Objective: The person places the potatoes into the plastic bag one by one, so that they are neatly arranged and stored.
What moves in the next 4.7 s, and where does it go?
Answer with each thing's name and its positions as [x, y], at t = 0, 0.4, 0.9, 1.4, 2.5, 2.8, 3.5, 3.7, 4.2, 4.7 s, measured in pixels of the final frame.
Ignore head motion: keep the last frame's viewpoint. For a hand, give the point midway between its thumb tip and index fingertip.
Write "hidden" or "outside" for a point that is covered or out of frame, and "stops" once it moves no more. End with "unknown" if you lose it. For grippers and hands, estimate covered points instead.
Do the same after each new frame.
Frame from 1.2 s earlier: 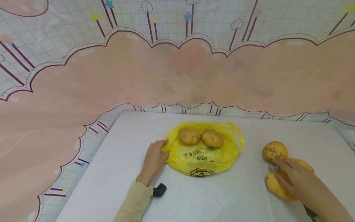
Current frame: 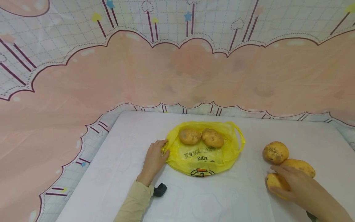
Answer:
smooth oval yellow potato: [281, 186] [281, 185] [279, 181] [272, 173] [253, 163] [247, 161] [236, 158] [232, 158] [224, 156] [217, 156]
right hand: [265, 178] [267, 182] [265, 179] [257, 172] [239, 163] [234, 160] [223, 157] [220, 157] [212, 155] [205, 156]

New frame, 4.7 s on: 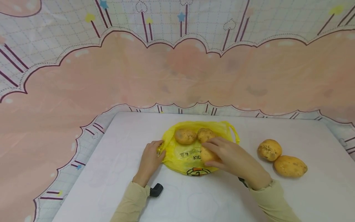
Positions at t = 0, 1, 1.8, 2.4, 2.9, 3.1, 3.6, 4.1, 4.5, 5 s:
smooth oval yellow potato: [212, 155] [199, 153] [191, 154] [189, 154] [188, 156] [188, 156] [186, 155] [188, 151] stops
right hand: [200, 155] [186, 153] [178, 153] [177, 155] [176, 157] [175, 158] [175, 155] [178, 152] [180, 152] [186, 153]

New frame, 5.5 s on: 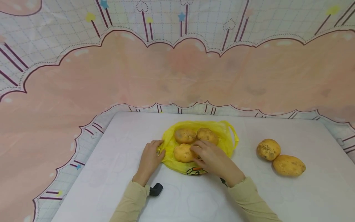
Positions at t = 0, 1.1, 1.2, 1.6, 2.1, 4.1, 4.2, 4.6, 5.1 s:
right hand: [188, 155] [200, 153] [201, 153] [206, 152] [212, 153] [230, 151] [230, 152] [236, 150] [244, 146]

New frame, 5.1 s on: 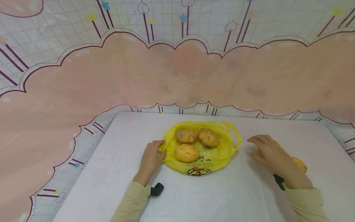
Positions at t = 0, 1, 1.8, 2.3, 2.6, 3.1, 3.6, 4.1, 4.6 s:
round potato with dark speckles: [270, 152] [270, 152] [269, 150] [269, 151] [269, 150] [268, 149] [265, 147] [261, 146] [256, 144]
right hand: [245, 148] [254, 146] [257, 151] [256, 150] [257, 149] [256, 149] [253, 146] [248, 145] [244, 143]

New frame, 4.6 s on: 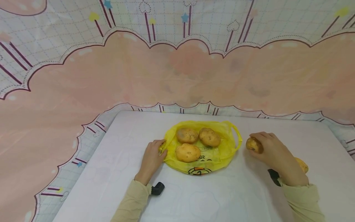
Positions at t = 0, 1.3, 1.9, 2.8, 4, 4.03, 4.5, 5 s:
round potato with dark speckles: [257, 145] [248, 141] [243, 141] [231, 141] [216, 145] [216, 145] [214, 147] [213, 148]
right hand: [245, 143] [236, 139] [233, 139] [220, 138] [206, 145] [206, 145] [204, 146] [203, 147]

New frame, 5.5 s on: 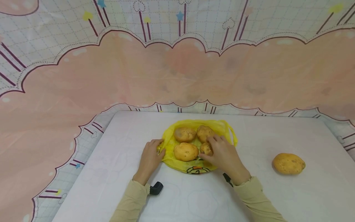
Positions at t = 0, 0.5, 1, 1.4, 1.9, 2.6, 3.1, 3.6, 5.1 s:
right hand: [200, 148] [197, 150] [197, 150] [197, 149] [197, 147] [199, 145] [203, 145] [212, 145] [244, 144]

